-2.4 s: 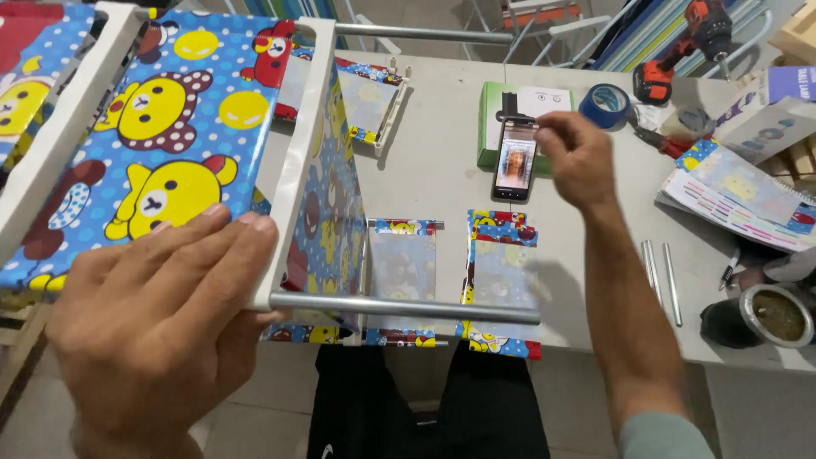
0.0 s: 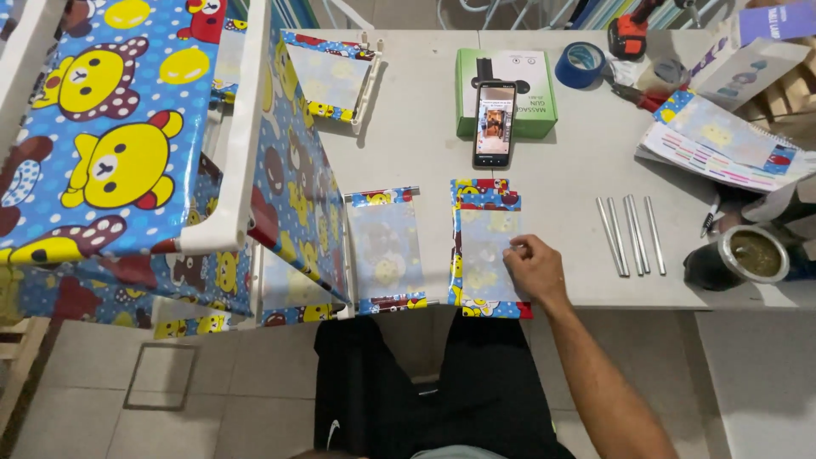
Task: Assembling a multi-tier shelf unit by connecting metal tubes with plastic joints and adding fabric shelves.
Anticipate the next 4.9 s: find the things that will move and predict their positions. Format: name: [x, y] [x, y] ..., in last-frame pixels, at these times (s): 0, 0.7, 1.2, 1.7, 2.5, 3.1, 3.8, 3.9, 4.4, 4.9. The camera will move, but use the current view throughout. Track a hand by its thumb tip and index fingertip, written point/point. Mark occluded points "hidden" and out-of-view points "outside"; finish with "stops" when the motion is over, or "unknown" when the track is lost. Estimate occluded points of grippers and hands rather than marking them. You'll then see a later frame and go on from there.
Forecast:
shelf unit with blue cartoon fabric: [159, 166] [159, 166] [159, 166] [129, 211] [145, 217] [168, 209] [177, 205] [178, 197] [159, 205] [156, 209]
blue cartoon fabric panel: [386, 251] [386, 251] [386, 251] [352, 271] [229, 428] [345, 338] [484, 318] [525, 305] [457, 275] [472, 245]
metal tube: hidden hidden hidden hidden hidden [368, 311] [366, 322] [357, 316] [353, 330] [349, 330]
metal tube: [386, 195] [386, 195] [386, 195] [386, 195] hidden hidden [374, 338] [378, 332] [360, 345] [359, 346]
metal tube: hidden hidden hidden hidden [357, 64] [365, 134] [369, 133] [371, 120] [358, 135] [355, 137]
right hand: [509, 251]/[514, 243] [518, 254]/[521, 247] [519, 255]/[521, 248] [414, 319]/[406, 299] [420, 327]/[426, 308] [416, 307]/[410, 308] [512, 297]/[507, 299] [559, 285]/[556, 296] [482, 264]/[500, 247] [506, 258]/[526, 229]

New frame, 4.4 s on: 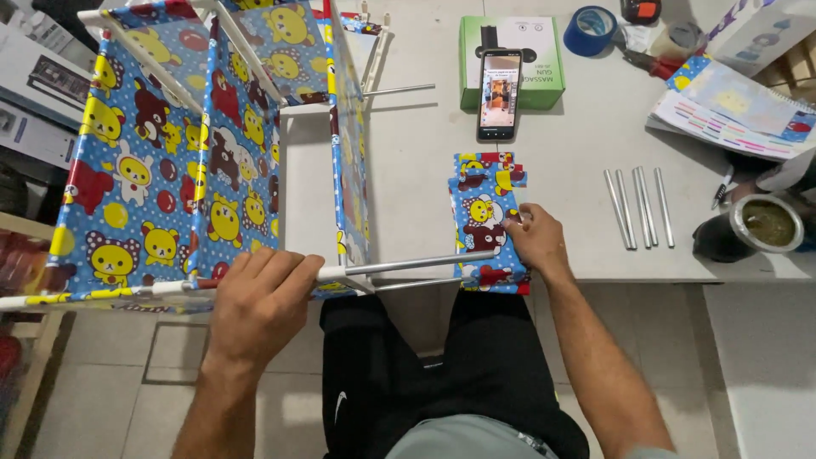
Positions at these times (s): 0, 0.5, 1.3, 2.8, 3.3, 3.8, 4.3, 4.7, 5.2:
shelf unit with blue cartoon fabric: [217, 159] [215, 163] [219, 164] [206, 198] [183, 225] [190, 218] [162, 212] [169, 192] [162, 189]
blue cartoon fabric panel: [488, 229] [505, 199] [477, 213] stops
metal tube: [420, 263] [417, 262] [418, 272] [434, 306] [515, 250] [574, 214] [597, 212] stops
metal tube: [418, 283] [416, 284] [413, 289] [414, 324] [397, 320] [408, 326] [427, 312] [437, 283] [428, 267]
metal tube: [399, 89] [396, 92] [394, 94] [386, 132] [375, 130] [385, 143] [400, 140] [411, 154] [407, 157]
left hand: [309, 262]/[321, 267] [312, 264]/[318, 266] [317, 277]/[327, 274] [407, 327]/[363, 323] [379, 332]/[327, 334] [387, 309]/[331, 305] [354, 166]/[295, 113] [384, 304]/[387, 289] [381, 289]/[386, 284]
right hand: [502, 226]/[519, 210] [528, 218]/[546, 189] [527, 229]/[508, 224] [427, 314]/[484, 306] [498, 250]/[543, 252] [559, 222]/[575, 204] [429, 329]/[459, 321] [433, 316]/[462, 303] [443, 301]/[466, 284]

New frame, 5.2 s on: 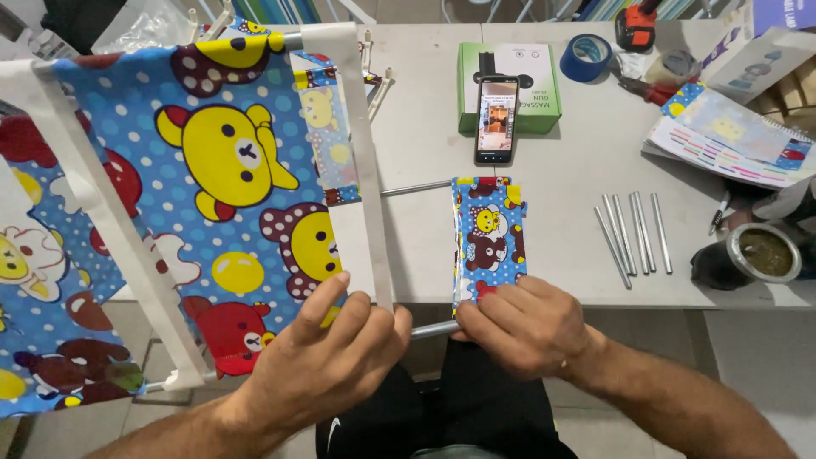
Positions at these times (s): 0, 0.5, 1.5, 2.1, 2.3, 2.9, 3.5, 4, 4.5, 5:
shelf unit with blue cartoon fabric: [166, 217] [149, 219] [143, 182] [159, 154] [146, 129] [148, 186] [199, 177] [211, 183] [224, 173] [242, 159]
metal tube: [453, 326] [447, 312] [556, 232] [596, 256] stops
metal tube: [417, 187] [398, 183] [401, 209] [437, 232] [410, 224] [404, 311] [415, 339] [416, 297] [419, 275] [430, 252]
left hand: [387, 323]/[392, 317] [381, 298]/[378, 308] [336, 276]/[347, 294] [317, 264]/[330, 271] [285, 205]/[302, 211] [223, 149]/[235, 154] [373, 361]/[363, 310] [376, 302]/[373, 282] [376, 279]/[365, 272] [379, 255]/[369, 250]
right hand: [451, 336]/[474, 317] [452, 314]/[477, 298] [558, 250]/[565, 248] [515, 256]/[523, 232] [438, 251]/[438, 225] [403, 303]/[416, 305] [414, 337]/[425, 341] [423, 285]/[436, 304] [431, 269]/[447, 263] [440, 247]/[450, 249]

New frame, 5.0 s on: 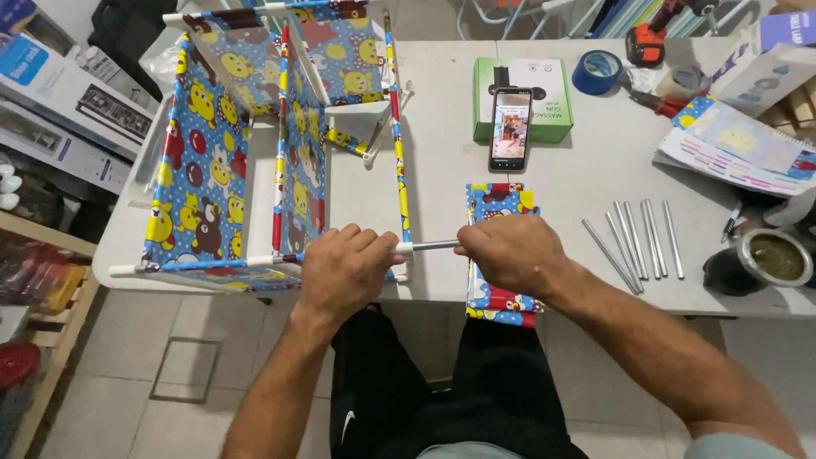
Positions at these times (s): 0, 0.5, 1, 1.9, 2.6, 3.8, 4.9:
shelf unit with blue cartoon fabric: [281, 159] [286, 152] [286, 153] [282, 194] [288, 223] [257, 267] [290, 152]
metal tube: [453, 244] [565, 230] [593, 232] [599, 252] stops
left hand: [402, 251]/[392, 247] [398, 254]/[391, 245] [398, 257]/[386, 248] [380, 305]/[379, 287] [392, 343]/[387, 335] [283, 311]/[264, 308] [320, 336]/[312, 331]
right hand: [458, 245]/[468, 248] [558, 240]/[568, 242] [570, 244]/[583, 236] [386, 314]/[402, 297] [396, 350]/[411, 334] [410, 335]/[404, 287] [491, 185]/[503, 164]

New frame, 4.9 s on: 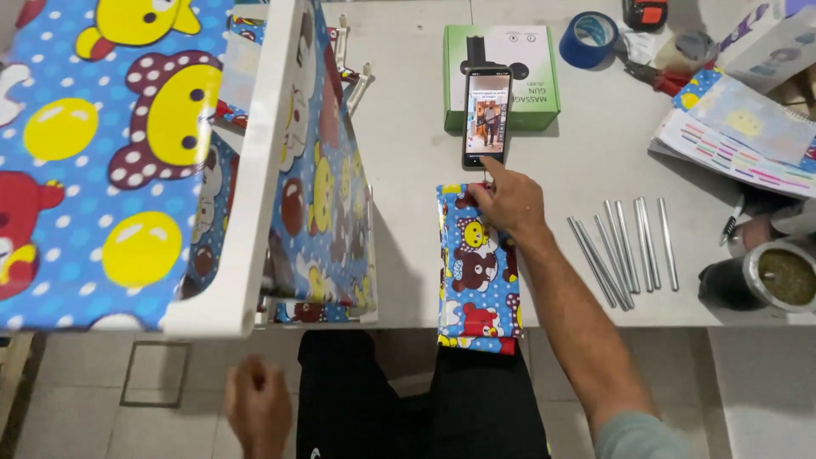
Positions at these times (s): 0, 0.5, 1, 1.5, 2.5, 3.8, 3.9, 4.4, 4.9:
shelf unit with blue cartoon fabric: [179, 179] [179, 179] [179, 179] [179, 179] [64, 278] [75, 399] [78, 409] [71, 335] [143, 223]
left hand: [279, 367]/[271, 360] [354, 377]/[344, 354] [350, 379]/[334, 370] [350, 372]/[346, 348] outside outside/[80, 398] [88, 384]/[51, 225] outside [242, 377]/[199, 361]
right hand: [469, 187]/[483, 160] [471, 170]/[486, 145] [479, 164]/[505, 136] [457, 217]/[468, 223] outside [316, 341]/[276, 297] [253, 446]/[269, 364] outside [317, 368]/[316, 347]

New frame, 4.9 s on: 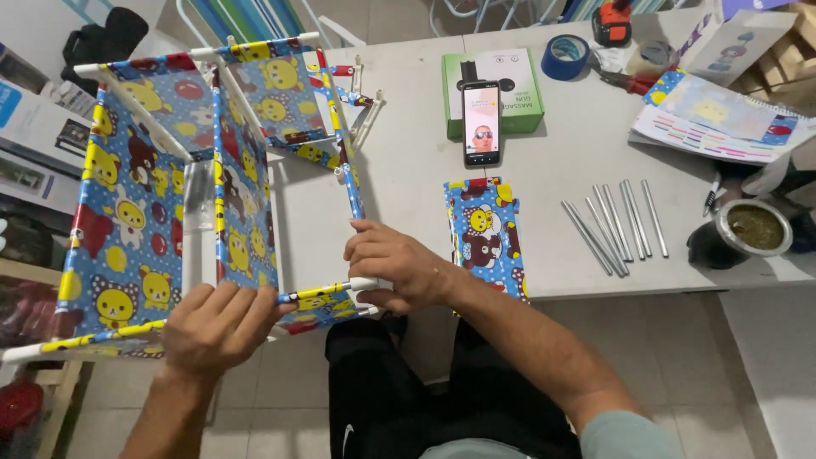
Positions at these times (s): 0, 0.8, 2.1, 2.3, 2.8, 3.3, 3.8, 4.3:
shelf unit with blue cartoon fabric: [217, 198] [225, 218] [194, 232] [198, 241] [193, 165] [155, 161] [163, 164] [132, 193]
left hand: [296, 307]/[262, 298] [335, 317]/[332, 328] [202, 250]/[190, 274] [224, 278]/[212, 284] [237, 280]/[220, 301] [240, 218]/[242, 206] [238, 216]/[239, 212] [252, 207]/[251, 198]
right hand: [356, 298]/[353, 285] [343, 327]/[362, 314] [356, 288]/[365, 243] [368, 286]/[378, 254] [369, 276]/[391, 224] [240, 277]/[268, 210] [241, 228]/[270, 221] [307, 247]/[288, 210]

